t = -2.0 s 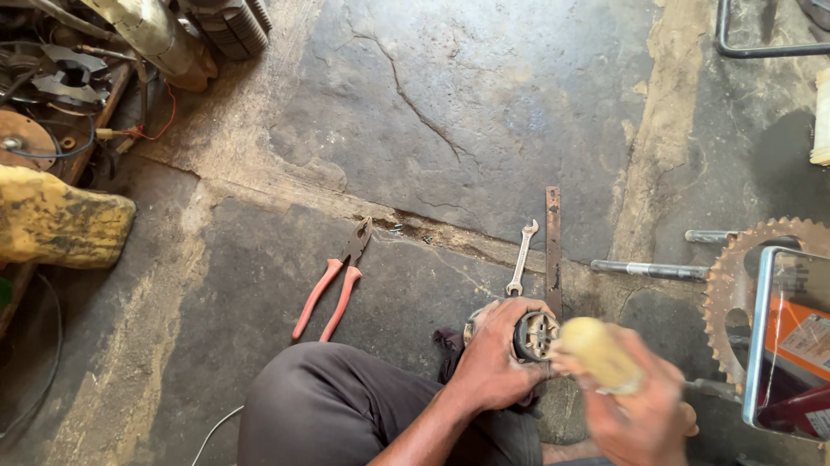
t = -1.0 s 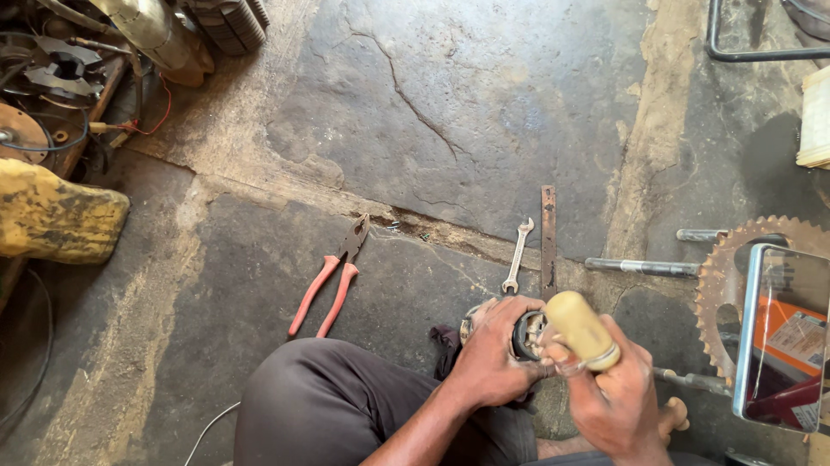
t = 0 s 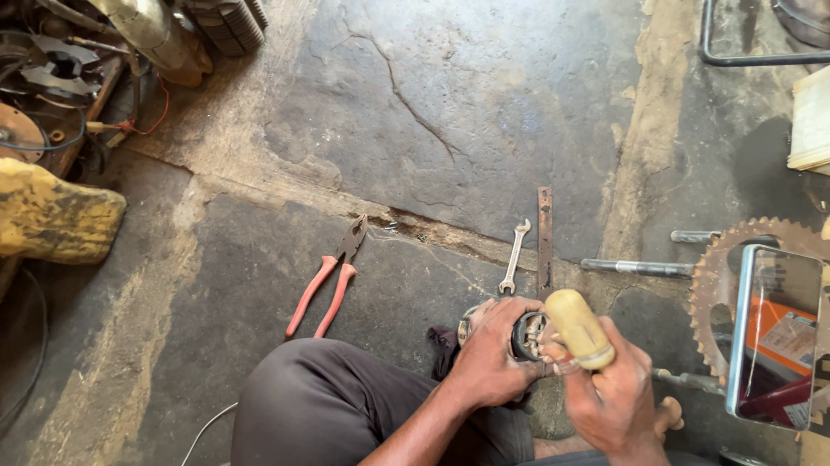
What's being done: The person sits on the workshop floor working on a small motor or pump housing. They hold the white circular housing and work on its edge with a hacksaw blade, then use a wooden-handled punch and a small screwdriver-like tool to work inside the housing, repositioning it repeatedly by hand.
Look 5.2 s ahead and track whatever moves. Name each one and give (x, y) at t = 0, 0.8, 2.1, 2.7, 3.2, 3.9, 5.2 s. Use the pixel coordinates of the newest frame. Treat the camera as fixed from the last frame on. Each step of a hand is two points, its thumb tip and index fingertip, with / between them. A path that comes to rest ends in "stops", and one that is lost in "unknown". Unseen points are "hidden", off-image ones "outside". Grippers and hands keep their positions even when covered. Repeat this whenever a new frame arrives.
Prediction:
small black and silver motor housing: (527, 335) (532, 339) (527, 343) (520, 346) (524, 339) (530, 345) (555, 340)
screwdriver-like tool with yellowish wooden handle: (578, 330) (586, 324) (632, 321) (636, 319) (608, 307) (568, 311) (630, 294)
left hand: (565, 373)/(545, 314) (569, 379)/(547, 316) (564, 380)/(543, 325) (552, 376)/(535, 331) (550, 364)/(535, 321) (554, 365)/(547, 317) (565, 373)/(566, 314)
right hand: (562, 341)/(561, 333) (558, 343)/(568, 332) (589, 350)/(588, 337) (596, 346)/(594, 334) (566, 338)/(574, 328) (547, 343)/(568, 327) (597, 330)/(603, 316)

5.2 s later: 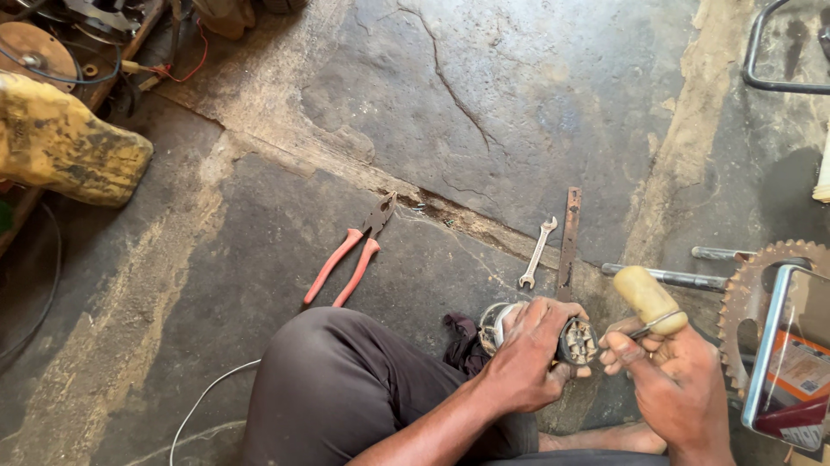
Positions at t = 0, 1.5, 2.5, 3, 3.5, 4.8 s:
small black and silver motor housing: (568, 339) (584, 345) (578, 353) (578, 351) (577, 352) (567, 364)
screwdriver-like tool with yellowish wooden handle: (650, 302) (700, 332) (690, 333) (696, 340) (685, 341) (667, 363)
left hand: (574, 372)/(583, 314) (599, 383)/(604, 322) (595, 394)/(599, 330) (593, 393)/(597, 328) (594, 394)/(597, 330) (571, 396)/(585, 344)
right hand: (612, 333)/(619, 321) (644, 346)/(646, 342) (635, 347)/(644, 344) (637, 349)/(645, 345) (630, 350)/(638, 345) (619, 377)/(618, 365)

